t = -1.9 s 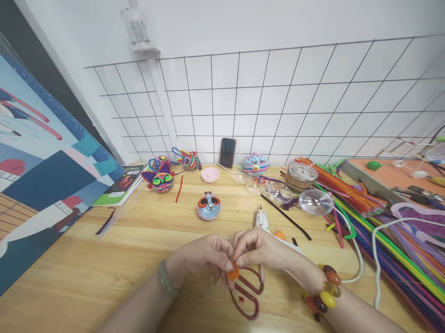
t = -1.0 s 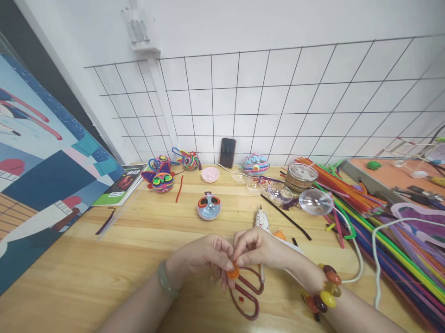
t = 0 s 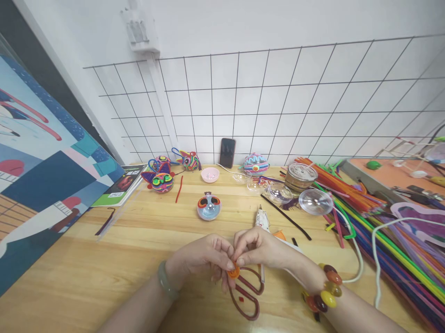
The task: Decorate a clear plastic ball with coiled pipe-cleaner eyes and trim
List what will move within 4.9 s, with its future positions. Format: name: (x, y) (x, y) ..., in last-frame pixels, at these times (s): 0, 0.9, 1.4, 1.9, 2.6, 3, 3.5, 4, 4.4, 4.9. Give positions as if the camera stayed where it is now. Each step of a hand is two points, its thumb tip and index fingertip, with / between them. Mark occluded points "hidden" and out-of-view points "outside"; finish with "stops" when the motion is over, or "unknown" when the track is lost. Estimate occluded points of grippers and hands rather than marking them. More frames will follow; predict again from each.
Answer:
orange pipe-cleaner coil: (234, 271) (234, 270) (235, 269) (236, 270) (236, 262) (236, 253) (235, 243) (233, 239) (231, 236) (231, 230)
left hand: (234, 270)/(235, 270) (235, 270)/(236, 270) (236, 266)/(237, 270) (237, 269)/(235, 270) (239, 260)/(237, 261) (241, 250)/(235, 253) (239, 238)/(237, 239) (236, 233)/(232, 240) (230, 221)/(233, 237) (236, 231)/(232, 237)
right hand: (237, 267)/(234, 262) (238, 266)/(235, 261) (239, 265)/(235, 259) (241, 267)/(235, 261) (240, 258)/(235, 254) (237, 250)/(234, 244) (237, 241)/(235, 236) (235, 236)/(233, 225) (235, 234)/(233, 223) (235, 231)/(234, 219)

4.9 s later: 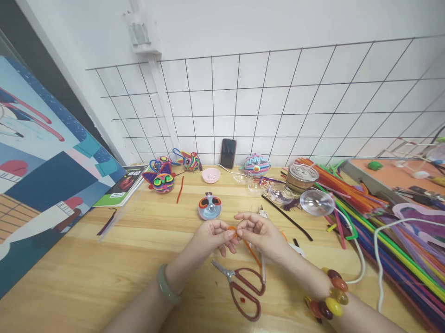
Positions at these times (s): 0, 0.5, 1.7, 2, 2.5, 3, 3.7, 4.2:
orange pipe-cleaner coil: (232, 230) (230, 236) (226, 230) (212, 217) (220, 224) (228, 231) (229, 226) (229, 225)
left hand: (237, 232)/(233, 237) (236, 227)/(230, 235) (226, 222)/(223, 230) (216, 209)/(212, 220) (221, 214)/(217, 224) (226, 217)/(228, 229) (232, 225)/(226, 232) (232, 225)/(225, 232)
right hand: (236, 231)/(235, 220) (233, 234)/(233, 222) (236, 233)/(228, 230) (235, 234)/(229, 224) (229, 236)/(229, 241) (231, 231)/(233, 240) (232, 227)/(229, 229) (242, 217)/(236, 220)

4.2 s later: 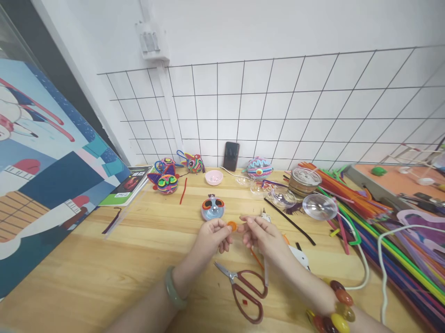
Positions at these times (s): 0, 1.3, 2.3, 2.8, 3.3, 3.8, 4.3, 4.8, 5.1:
orange pipe-cleaner coil: (232, 227) (237, 229) (228, 249) (234, 228) (236, 224) (236, 228) stops
clear plastic ball with orange and black eyes: (213, 208) (213, 208) (222, 214) (226, 217) stops
right hand: (245, 219)/(239, 221) (239, 227)/(243, 241) (230, 250)/(229, 256) (238, 229)/(235, 231) (240, 226)/(240, 230) (239, 229)/(240, 233) stops

